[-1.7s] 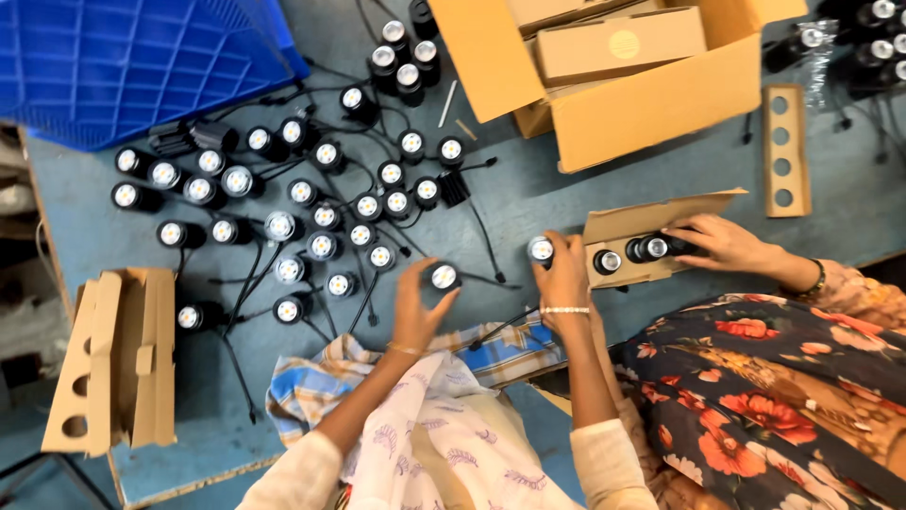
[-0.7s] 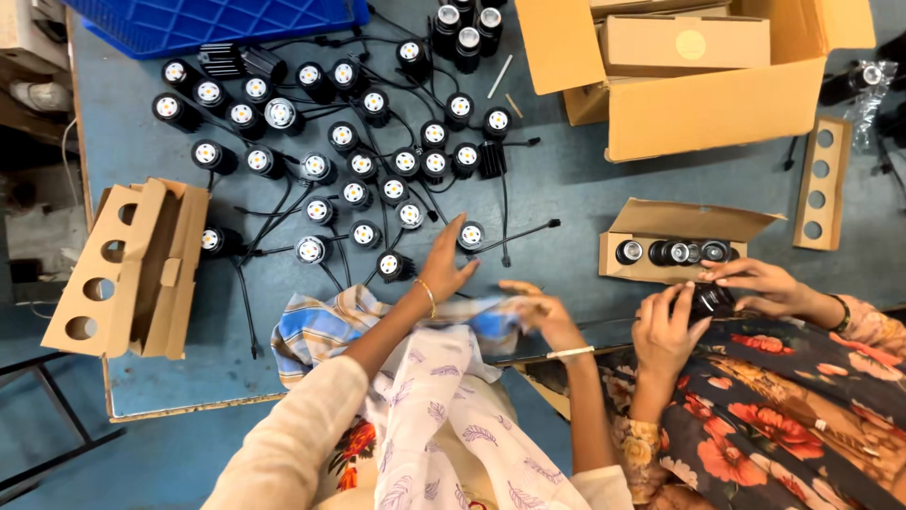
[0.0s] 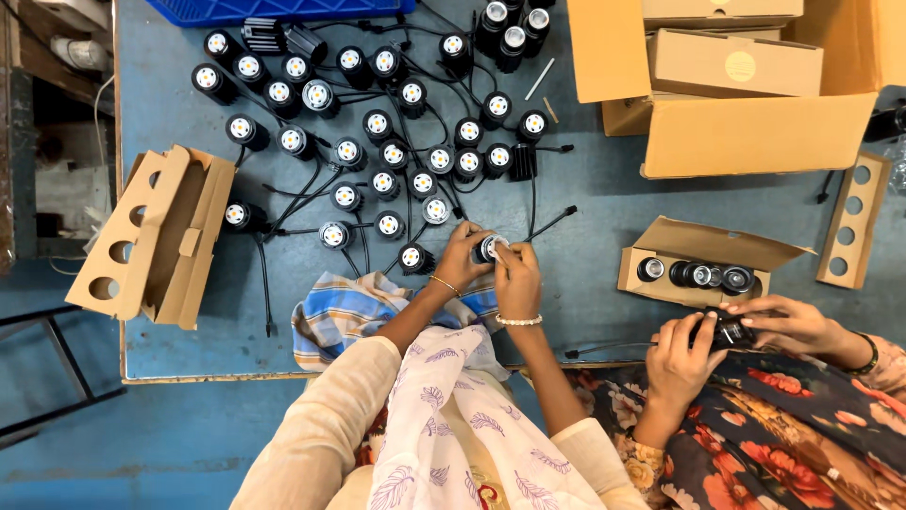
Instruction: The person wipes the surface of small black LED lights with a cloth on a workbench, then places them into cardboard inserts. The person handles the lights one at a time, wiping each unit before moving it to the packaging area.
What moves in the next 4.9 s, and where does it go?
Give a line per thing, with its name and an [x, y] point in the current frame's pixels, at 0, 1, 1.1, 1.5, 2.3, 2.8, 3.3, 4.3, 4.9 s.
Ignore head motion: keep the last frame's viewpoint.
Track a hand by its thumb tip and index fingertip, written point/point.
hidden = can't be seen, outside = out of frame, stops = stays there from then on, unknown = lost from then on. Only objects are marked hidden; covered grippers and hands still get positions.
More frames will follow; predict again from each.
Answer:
left hand: [494, 266]/[494, 235] [494, 263]/[495, 232] [492, 262]/[494, 231] [490, 260]/[492, 231] [490, 246]/[488, 220] [489, 242]/[490, 218] [491, 244]/[491, 221] [496, 248]/[493, 222] [502, 264]/[498, 231]
right hand: [499, 257]/[498, 243] [504, 262]/[499, 243] [497, 265]/[493, 244] [488, 265]/[494, 242] [485, 261]/[493, 237] [485, 257]/[495, 231] [485, 259]/[495, 230] [484, 274]/[489, 249] [492, 325]/[479, 322]

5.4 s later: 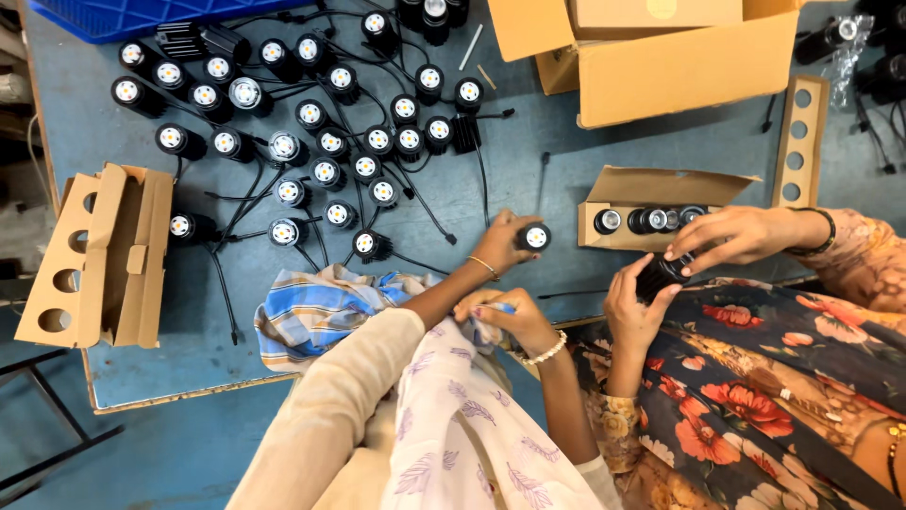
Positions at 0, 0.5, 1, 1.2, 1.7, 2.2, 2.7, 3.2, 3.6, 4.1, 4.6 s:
black LED light: [368, 244] [367, 251] [426, 260] [442, 256] [441, 250] [447, 254] [438, 255] stops
left hand: [538, 260]/[540, 220] [385, 262]/[354, 235] [431, 274]/[417, 243] [445, 273]/[438, 241] [438, 276]/[442, 230] [473, 293]/[470, 298] [444, 273]/[440, 238] stops
right hand: [482, 310]/[483, 326] [482, 281]/[477, 282] [496, 276]/[515, 279] [502, 266]/[526, 279] [485, 244]/[478, 244] [468, 267]/[455, 260] [443, 269]/[441, 261] [482, 273]/[482, 256] [625, 247]/[614, 224] [677, 235]/[649, 224] [724, 261]/[704, 252]

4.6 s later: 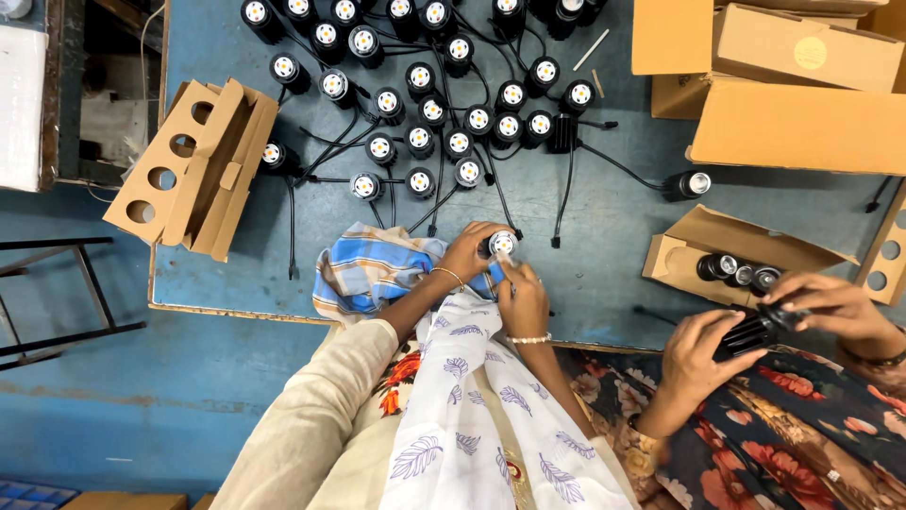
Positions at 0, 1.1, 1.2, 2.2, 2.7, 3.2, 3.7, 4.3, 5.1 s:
blue plaid cloth: [377, 269] [431, 274] [429, 273] [387, 270] stops
black LED light: [500, 245] [748, 338] stops
black LED light: [419, 181] [419, 181] [427, 186] [512, 260] stops
left hand: [507, 265]/[509, 232] [446, 202]/[420, 162] [434, 201]/[410, 162] [514, 278]/[521, 248] stops
right hand: [797, 324]/[779, 310] [790, 349]/[782, 313] [787, 351]/[781, 313] [735, 338]/[732, 311] [769, 339]/[740, 321] [765, 359]/[725, 343] [753, 348]/[712, 331] [684, 196]/[663, 172] [627, 276]/[620, 254]

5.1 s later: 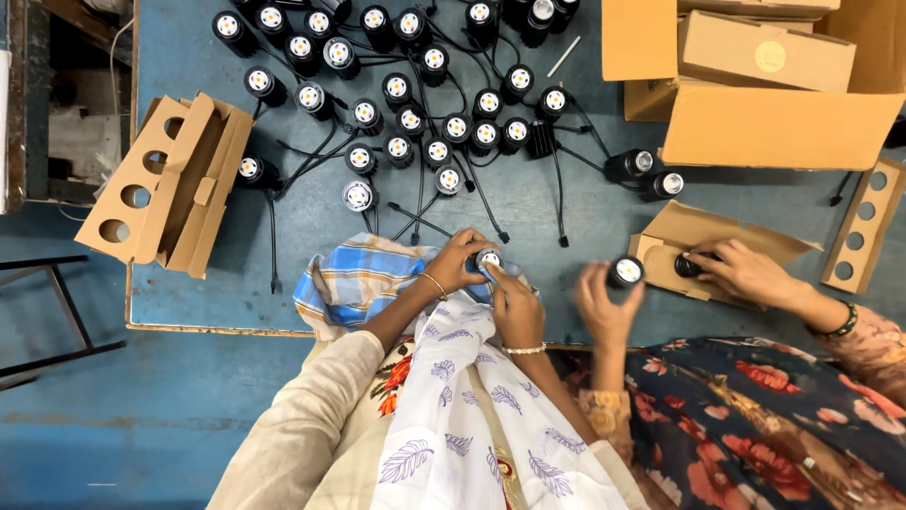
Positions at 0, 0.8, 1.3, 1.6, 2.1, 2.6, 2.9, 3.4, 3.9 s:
blue plaid cloth: [362, 279] [357, 279] [356, 279] [357, 279] [357, 280] [358, 277] [365, 275] [377, 272] [386, 280]
left hand: [489, 279]/[498, 250] [488, 280]/[496, 249] [482, 280]/[494, 248] [483, 279]/[495, 247] [483, 280]/[496, 249] [486, 279]/[494, 247] [490, 272]/[491, 229] [684, 276]/[692, 238] [875, 340]/[888, 283]
right hand: [598, 272]/[590, 251] [509, 276]/[497, 262] [503, 277]/[491, 264] [504, 274]/[492, 262] [509, 276]/[495, 264] [502, 271]/[489, 260] [517, 256]/[509, 244] [721, 348]/[689, 313] [707, 344]/[705, 323]

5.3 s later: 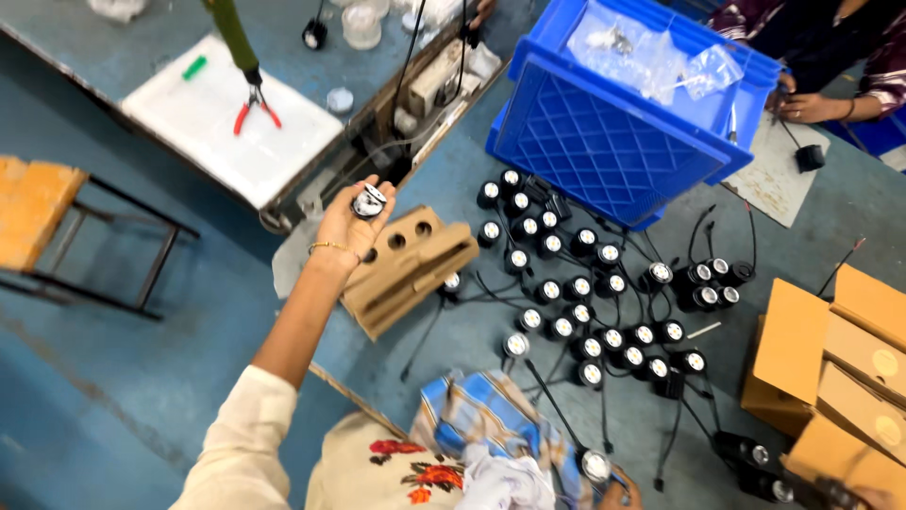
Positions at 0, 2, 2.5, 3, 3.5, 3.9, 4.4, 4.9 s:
blue plaid cloth: [488, 422] [514, 392] [515, 368] [525, 376] [522, 371] [517, 371] [498, 372] [511, 369]
black LED light: [595, 466] [595, 466] [578, 428] [572, 424] [584, 431] [582, 429] [588, 431] [591, 427]
left hand: [359, 185]/[373, 180] [479, 100]/[486, 99] [578, 430]/[619, 416] [585, 437]/[596, 413] [585, 437]/[612, 414] [585, 438]/[603, 420] stops
right hand: [673, 461]/[679, 449] [616, 460]/[624, 454] [602, 439]/[614, 426] [600, 435]/[612, 425] [601, 436]/[612, 427] [595, 438]/[604, 426] [608, 470]/[605, 472] [588, 440]/[599, 428]

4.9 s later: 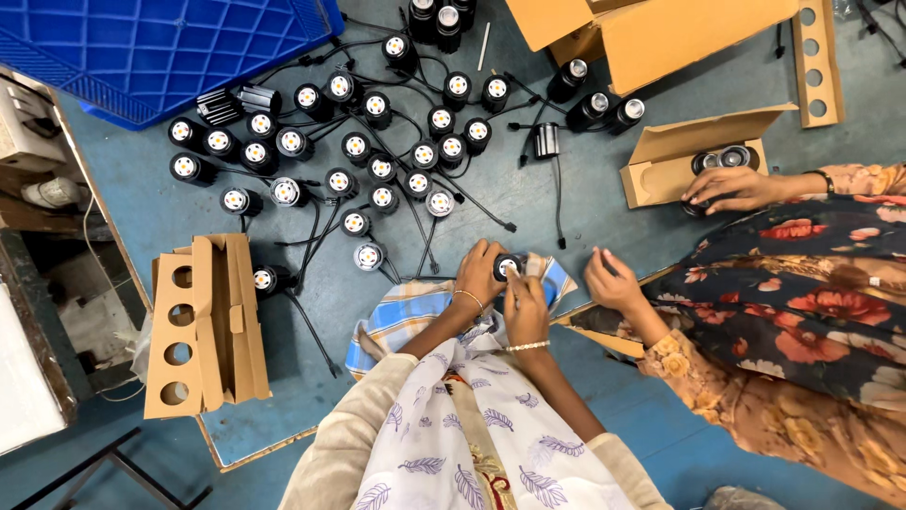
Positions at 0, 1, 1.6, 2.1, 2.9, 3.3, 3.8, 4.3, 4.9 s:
blue plaid cloth: [405, 315] [577, 279] [560, 261] [517, 294] [535, 282] [428, 322] stops
black LED light: [507, 266] [608, 203] [761, 217] stops
black LED light: [546, 139] [546, 139] [546, 139] [546, 139] [565, 141] [546, 250] stops
left hand: [512, 275]/[504, 254] [591, 221]/[592, 182] [553, 247]/[555, 238] [572, 279]/[579, 272] [575, 157]/[560, 128] [546, 260]/[546, 229] [543, 266]/[552, 235] stops
right hand: [510, 287]/[509, 268] [627, 270]/[618, 260] [583, 234]/[585, 233] [620, 254]/[609, 253] [599, 253]/[597, 250] [575, 254]/[571, 247] [554, 269]/[550, 259] [561, 269]/[559, 261] [560, 263]/[557, 253]

